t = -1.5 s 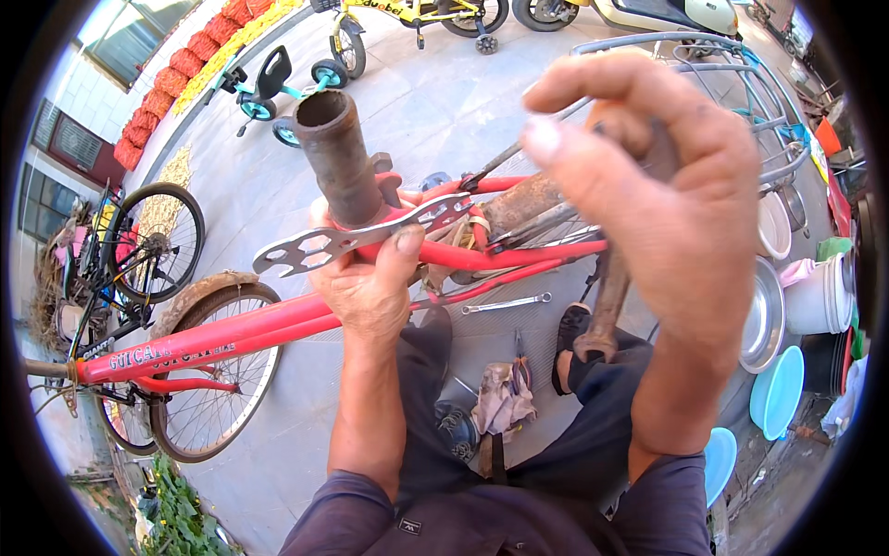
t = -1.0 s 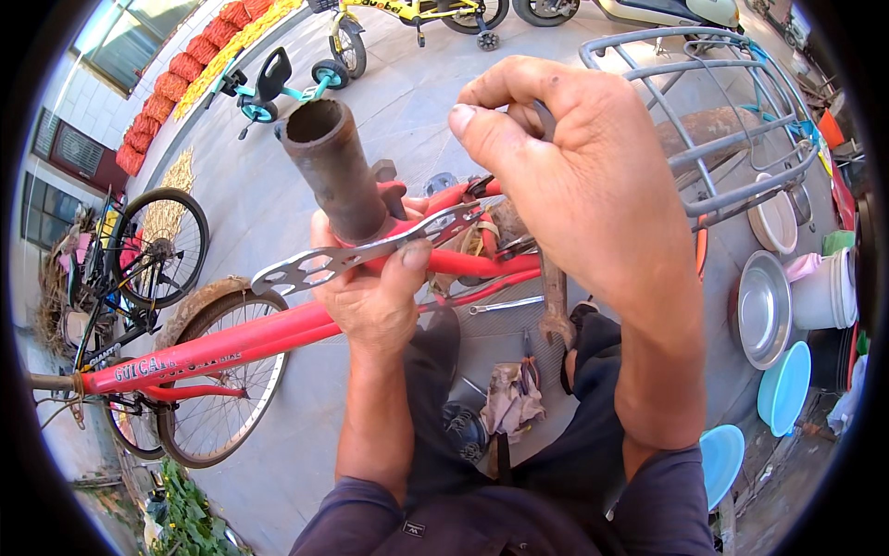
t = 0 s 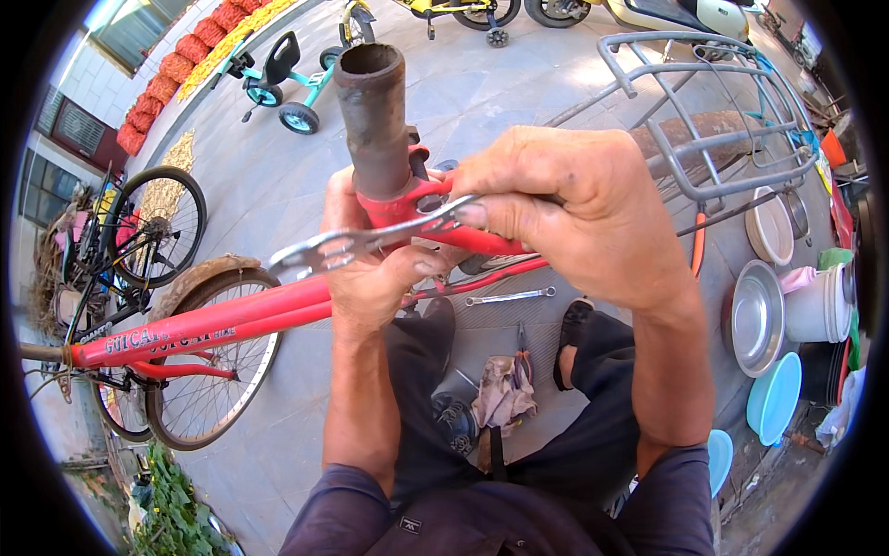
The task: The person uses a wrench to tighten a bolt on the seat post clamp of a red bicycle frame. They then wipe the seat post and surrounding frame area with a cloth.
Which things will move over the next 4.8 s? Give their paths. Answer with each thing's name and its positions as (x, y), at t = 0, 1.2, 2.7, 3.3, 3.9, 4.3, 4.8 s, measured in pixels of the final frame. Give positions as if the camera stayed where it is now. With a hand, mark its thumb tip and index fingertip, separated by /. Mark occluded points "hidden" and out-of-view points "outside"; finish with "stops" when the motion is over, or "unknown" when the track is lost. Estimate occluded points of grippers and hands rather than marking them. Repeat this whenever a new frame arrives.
flat silver multi-hole wrench: (375, 238) (463, 369) (505, 316) (504, 344) (510, 371) stops
left hand: (452, 252)/(396, 162) (334, 139)/(404, 113) (442, 328)/(445, 326) (482, 344)/(479, 344) (461, 292)/(463, 287) (332, 191)/(325, 147) (362, 156)/(385, 118)
right hand: (483, 215)/(465, 187) (482, 366)/(485, 363) (514, 326)/(515, 323) (509, 343)/(509, 341) (499, 299)/(500, 297) (473, 273)/(475, 276) (473, 279)/(475, 287)

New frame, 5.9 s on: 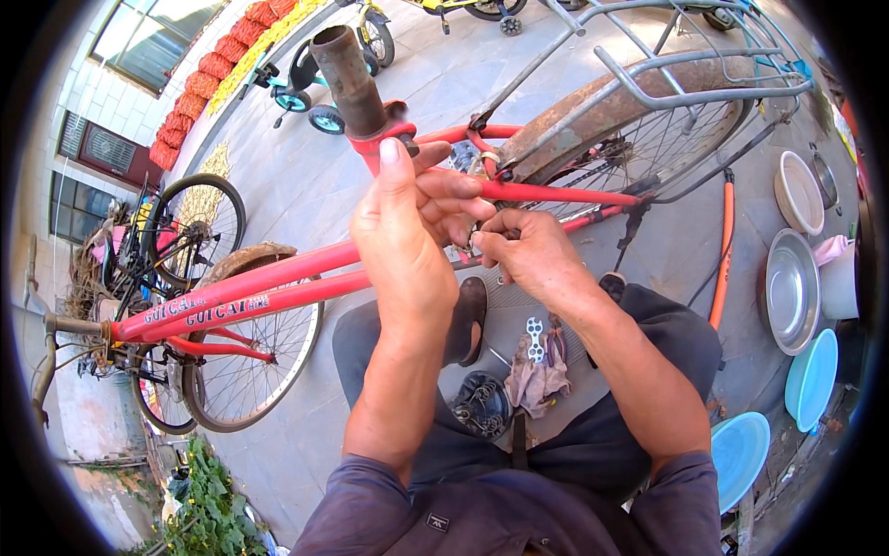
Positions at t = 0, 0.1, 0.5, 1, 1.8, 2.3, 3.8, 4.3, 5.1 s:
dark metal bolt: (411, 146) (412, 146) (413, 152) (413, 152) (405, 144) (407, 142) (413, 156) (486, 215) (513, 322)
left hand: (383, 146)/(445, 152) (385, 145)/(441, 154) (389, 142)/(433, 167) (392, 142)/(435, 175) (415, 149)/(439, 182) (412, 151)/(447, 182) (426, 167)/(461, 205) (501, 234)/(505, 254) (516, 321)/(519, 337)
right hand: (479, 238)/(482, 245) (478, 238)/(482, 245) (477, 238)/(480, 245) (478, 237)/(481, 244) (480, 238)/(484, 247) (480, 240)/(483, 248) (479, 239)/(484, 248) (495, 231)/(495, 239) (541, 209)/(542, 217)

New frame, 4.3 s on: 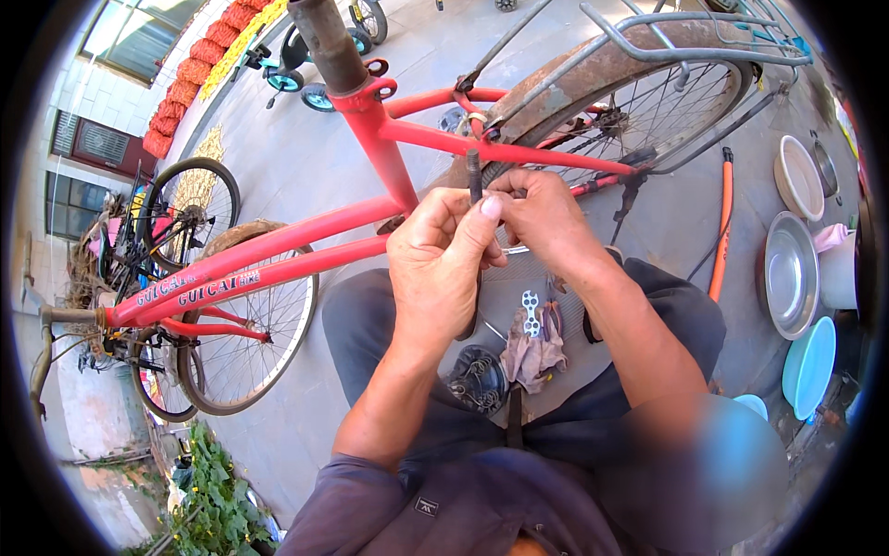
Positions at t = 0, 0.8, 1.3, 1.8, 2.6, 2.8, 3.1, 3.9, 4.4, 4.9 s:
rusty open-end wrench: hidden (591, 255) (594, 255) (595, 249) (561, 261) (560, 261) (562, 261) (541, 52) (470, 11) (423, 39)
dark metal bolt: (474, 174) (508, 295) (533, 287) (572, 255) stops
left hand: (490, 195)/(495, 216) (511, 295)/(515, 311) (535, 297)/(534, 306) (499, 245)/(502, 246) (439, 70)/(351, 72) (415, 69)/(353, 76) (411, 74)/(364, 75) (353, 131)/(406, 114) (352, 143)/(398, 122) (358, 143)/(400, 117)
right hand: (486, 198)/(487, 207) (534, 175)/(535, 184) (537, 176)/(538, 185) (532, 170)/(537, 176) (496, 197)/(500, 203) (494, 194)/(498, 203) (493, 186)/(496, 201) outside outside outside

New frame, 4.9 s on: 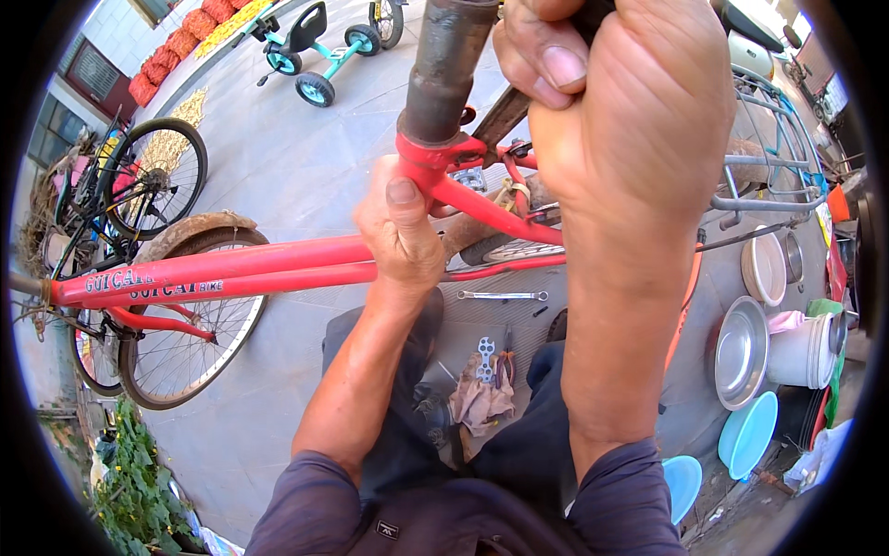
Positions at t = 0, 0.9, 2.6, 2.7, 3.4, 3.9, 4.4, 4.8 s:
red bicycle: (414, 229) (406, 242) (420, 237) (420, 237) (420, 237) (424, 234) (427, 231) (433, 232)
rusty open-end wrench: (525, 95) (503, 137) (653, 191) (649, 218) (556, 266) (506, 196) (470, 176) (464, 169)
left hand: (396, 183)/(431, 152) (422, 172)/(441, 166) (483, 269)/(477, 224) (508, 233)/(567, 252) (556, 245)/(559, 278) (354, 161)/(385, 134) (383, 163)/(444, 154) (389, 166)/(457, 150)
right hand: outside/(599, 8) outside/(572, 48) (831, 155)/(786, 127) (840, 182)/(800, 167) (561, 300)/(549, 278) (503, 227)/(485, 211) (460, 202)/(453, 225) (459, 193)/(475, 215)

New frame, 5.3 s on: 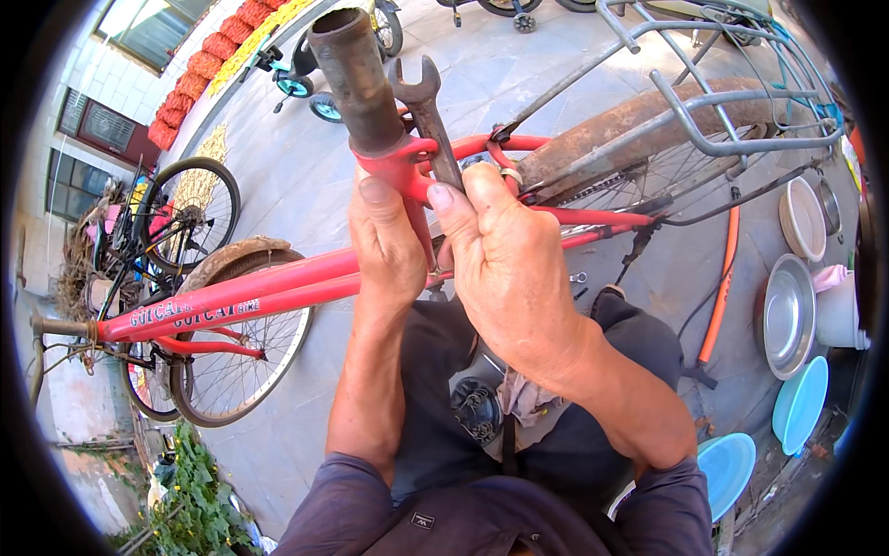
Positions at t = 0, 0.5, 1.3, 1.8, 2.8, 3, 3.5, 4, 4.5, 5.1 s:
rusty open-end wrench: (447, 167) (449, 158) (522, 131) (526, 113) (517, 133) (594, 95) (405, 147) (398, 158) (475, 234) (446, 207)
left hand: (356, 182)/(415, 142) (370, 177)/(415, 137) (352, 187)/(402, 149) (358, 186)/(409, 145) (368, 186)/(417, 142) (406, 195)/(434, 160) (431, 187)/(444, 169) (433, 185)/(443, 171) (422, 189)/(439, 176) (396, 197)/(422, 151)
right hand: (433, 194)/(456, 209) (441, 183)/(462, 203) (511, 158)/(524, 164) (501, 155)/(517, 153) (514, 161)/(510, 139) (556, 174)/(565, 108) (439, 193)/(432, 118) (429, 198)/(426, 138) (495, 292)/(496, 275) (477, 223)/(437, 255)

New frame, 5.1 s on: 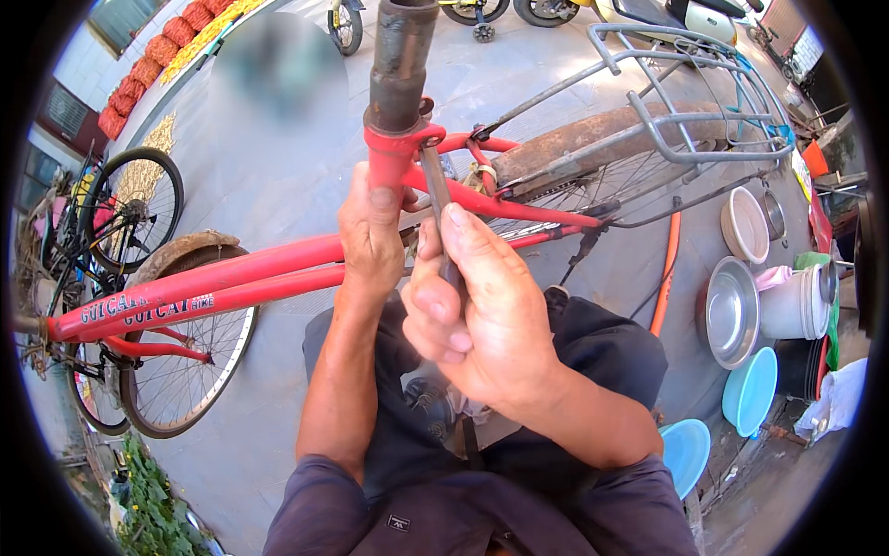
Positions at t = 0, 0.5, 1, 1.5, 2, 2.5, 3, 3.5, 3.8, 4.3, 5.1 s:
red bicycle: (386, 222) (393, 221) (390, 230) (388, 231) (397, 233) (426, 229) (430, 220) (431, 207) (430, 198) (427, 202) (420, 190)
rusty open-end wrench: (439, 195) (438, 180) (476, 147) (465, 142) (483, 138) (494, 159) (482, 161) (462, 185) (463, 181) (469, 184) (498, 224)
left hand: (381, 185)/(398, 146) (376, 178)/(402, 158) (347, 196)/(372, 153) (353, 182)/(373, 156) (352, 195)/(378, 151) (333, 109)/(359, 75) (355, 140)/(344, 87) (305, 163)/(361, 113) (293, 165)/(369, 117) (290, 184)/(361, 116) (308, 208)/(351, 133)
right hand: (466, 212)/(430, 239) (458, 194)/(430, 228) (479, 171)/(484, 145) (487, 174)/(501, 134) (492, 177)/(502, 143) (498, 192)/(507, 182) (489, 192)/(493, 171) (471, 223)/(482, 198) (471, 222)/(483, 194) (478, 220)/(489, 198) (520, 266)/(522, 239)

